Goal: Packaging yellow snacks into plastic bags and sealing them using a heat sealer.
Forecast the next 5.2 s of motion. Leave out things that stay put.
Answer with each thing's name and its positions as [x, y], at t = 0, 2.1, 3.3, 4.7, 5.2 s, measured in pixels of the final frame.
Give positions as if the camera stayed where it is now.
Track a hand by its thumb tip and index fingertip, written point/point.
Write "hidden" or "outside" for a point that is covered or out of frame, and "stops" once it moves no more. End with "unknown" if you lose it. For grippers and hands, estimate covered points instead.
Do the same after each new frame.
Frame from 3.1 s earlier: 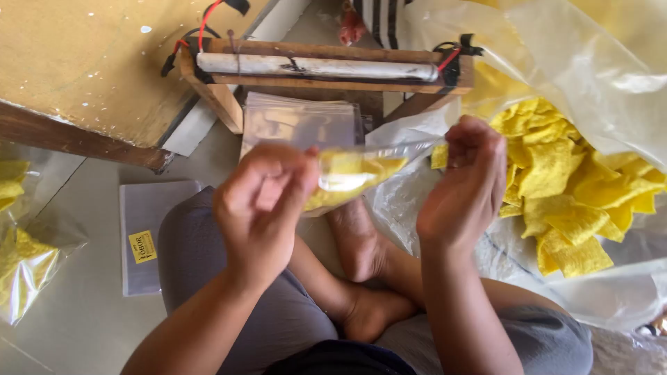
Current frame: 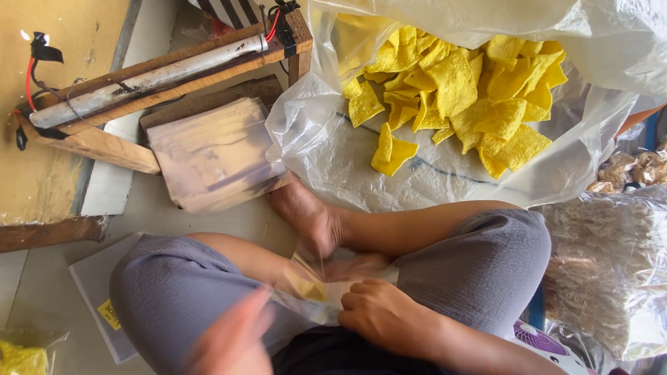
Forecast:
small clear plastic bag: [333, 286] [396, 239] [368, 237] [354, 271] [358, 283]
yellow cracker: [455, 83] [455, 83] [406, 270] [358, 266] [359, 281]
right hand: [349, 326]/[352, 320] [450, 89]/[468, 62] [453, 275]/[471, 261] [375, 307]/[368, 271] [375, 300]/[374, 287]

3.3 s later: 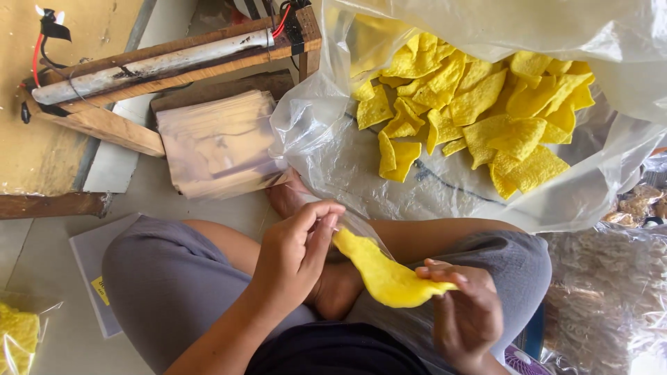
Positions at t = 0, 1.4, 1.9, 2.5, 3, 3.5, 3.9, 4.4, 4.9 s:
small clear plastic bag: [356, 237] [341, 271] [343, 283] [345, 295] [339, 291] [340, 241] [342, 256] [335, 243] [328, 219]
yellow cracker: [391, 276] [343, 266] [342, 282] [345, 302] [336, 299] [337, 234] [338, 253] [330, 255] [323, 231]
left hand: [338, 221]/[343, 209] [339, 296]/[343, 258] [350, 306]/[347, 250] [342, 326]/[347, 266] [342, 321]/[347, 267] [362, 291]/[324, 216] [329, 279]/[335, 233] [327, 257]/[337, 227] [319, 230]/[327, 207]
right hand: [441, 287]/[459, 275] [357, 310]/[354, 273] [358, 303]/[358, 289] [355, 321]/[357, 291] [357, 303]/[350, 293] [377, 259]/[397, 253] [366, 278]/[370, 263] [439, 137]/[441, 129] [406, 98]/[402, 93]

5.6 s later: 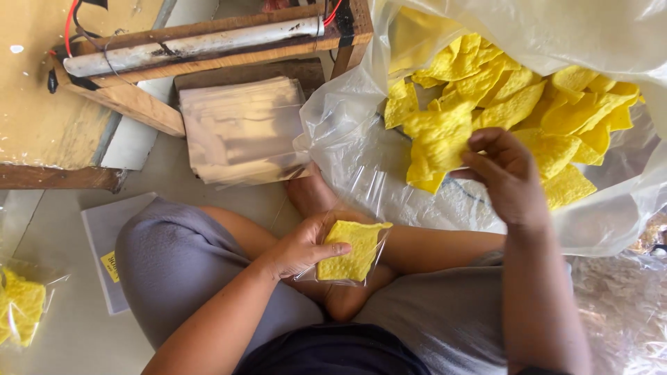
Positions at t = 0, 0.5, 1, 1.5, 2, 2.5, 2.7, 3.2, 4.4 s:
small clear plastic bag: [349, 245] [347, 263] [358, 246] [354, 254] [358, 252] [349, 205] [349, 206] [359, 258] [224, 268]
yellow cracker: [349, 251] [342, 268] [349, 263] [346, 269] [355, 257] [349, 222] [349, 225] [340, 268] hidden
yellow cracker: [440, 133] [395, 231] [370, 236] [362, 247] [358, 259] [356, 231] [356, 234] [346, 280] hidden
left hand: [350, 250]/[362, 223] [351, 264]/[364, 242] [358, 257]/[369, 232] [359, 268]/[373, 236] [357, 259]/[369, 230] [346, 230]/[352, 197] [345, 227]/[351, 199] [349, 272]/[364, 231] [167, 298]/[163, 275]
right hand: [469, 154]/[470, 143] [412, 206]/[407, 194] [387, 231]/[386, 211] [378, 243]/[383, 232] [424, 158]/[422, 148] [495, 85]/[498, 80] [497, 95]/[501, 98] [404, 220]/[405, 205] [292, 263]/[280, 248]

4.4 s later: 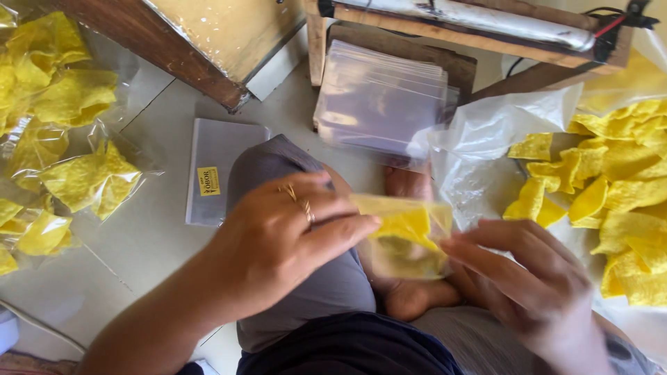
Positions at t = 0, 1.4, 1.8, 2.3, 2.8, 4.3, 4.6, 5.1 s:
small clear plastic bag: [404, 235] [430, 140] [461, 103] [462, 102] [462, 102] [415, 196] hidden hidden
left hand: [347, 238]/[364, 215] [390, 129]/[386, 124] [421, 34]/[423, 37] [420, 36]/[420, 41] [420, 34]/[419, 39] [360, 172]/[359, 160] [111, 149]/[143, 148] [376, 186]/[385, 170]
right hand: [457, 262]/[462, 243] [496, 137]/[504, 142] [566, 65]/[566, 77] [561, 63]/[561, 74] [565, 68]/[563, 77] [477, 240]/[490, 226] [422, 172]/[424, 153] [425, 171]/[425, 163]

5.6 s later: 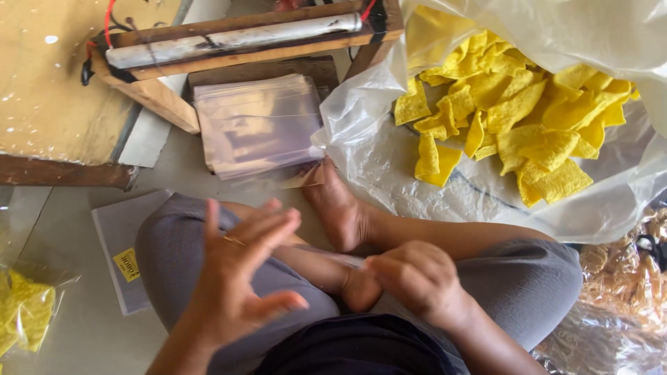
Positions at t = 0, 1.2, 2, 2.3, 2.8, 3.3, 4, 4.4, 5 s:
small clear plastic bag: [328, 257] [417, 192] [372, 182] [376, 177] [405, 176] [432, 151] [406, 179] [405, 173] [404, 173]
yellow cracker: hidden hidden [498, 143] [411, 184] [403, 174] [433, 143] [402, 177] [398, 184] [394, 190]
yellow cracker: [411, 103] [411, 103] [411, 103] [411, 103] [411, 103] [411, 103] [411, 103] [411, 103] [429, 106]
left hand: [308, 287]/[296, 221] [368, 173]/[371, 149] [376, 177]/[380, 176] [357, 165]/[363, 160] [391, 178]/[403, 161] [419, 207]/[389, 135] [388, 212]/[389, 167] [383, 196]/[390, 176] [385, 203]/[391, 177]
right hand: [378, 270]/[379, 259] [525, 125]/[536, 114] [520, 150]/[525, 140] [448, 182]/[444, 168] [420, 191]/[417, 180] [439, 165]/[442, 158] [419, 186]/[432, 174] [432, 131]/[426, 124] [444, 112]/[446, 98]

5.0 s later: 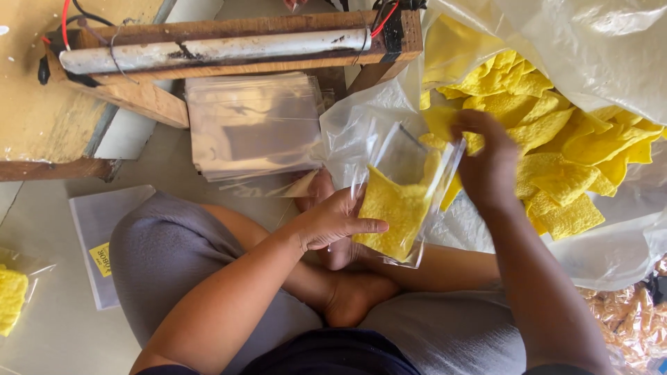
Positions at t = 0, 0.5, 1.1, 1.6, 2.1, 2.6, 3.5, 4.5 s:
small clear plastic bag: [406, 196] [392, 223] [390, 222] [402, 191] [400, 179] [397, 194] [396, 226] [403, 208]
yellow cracker: [394, 214] [376, 227] [378, 225] [387, 207] [389, 196] [387, 204] [385, 236] [388, 218]
yellow cracker: [443, 123] [423, 213] [388, 216] [396, 203] [397, 191] [397, 202] hidden hidden
yellow cracker: hidden hidden hidden hidden hidden [490, 126] [414, 209] [429, 186]
left hand: [383, 228]/[393, 197] [379, 243]/[385, 210] [382, 247]/[384, 200] [382, 218]/[388, 188] [383, 208]/[387, 175] [383, 223]/[388, 182] [385, 233]/[397, 198] [388, 214]/[388, 191]
right hand: [459, 134]/[463, 120] [444, 201]/[447, 190] [408, 227]/[413, 221] [506, 112]/[506, 103] [494, 106]/[487, 111] [512, 160]/[526, 144] [457, 202]/[453, 193] [450, 186]/[452, 164]

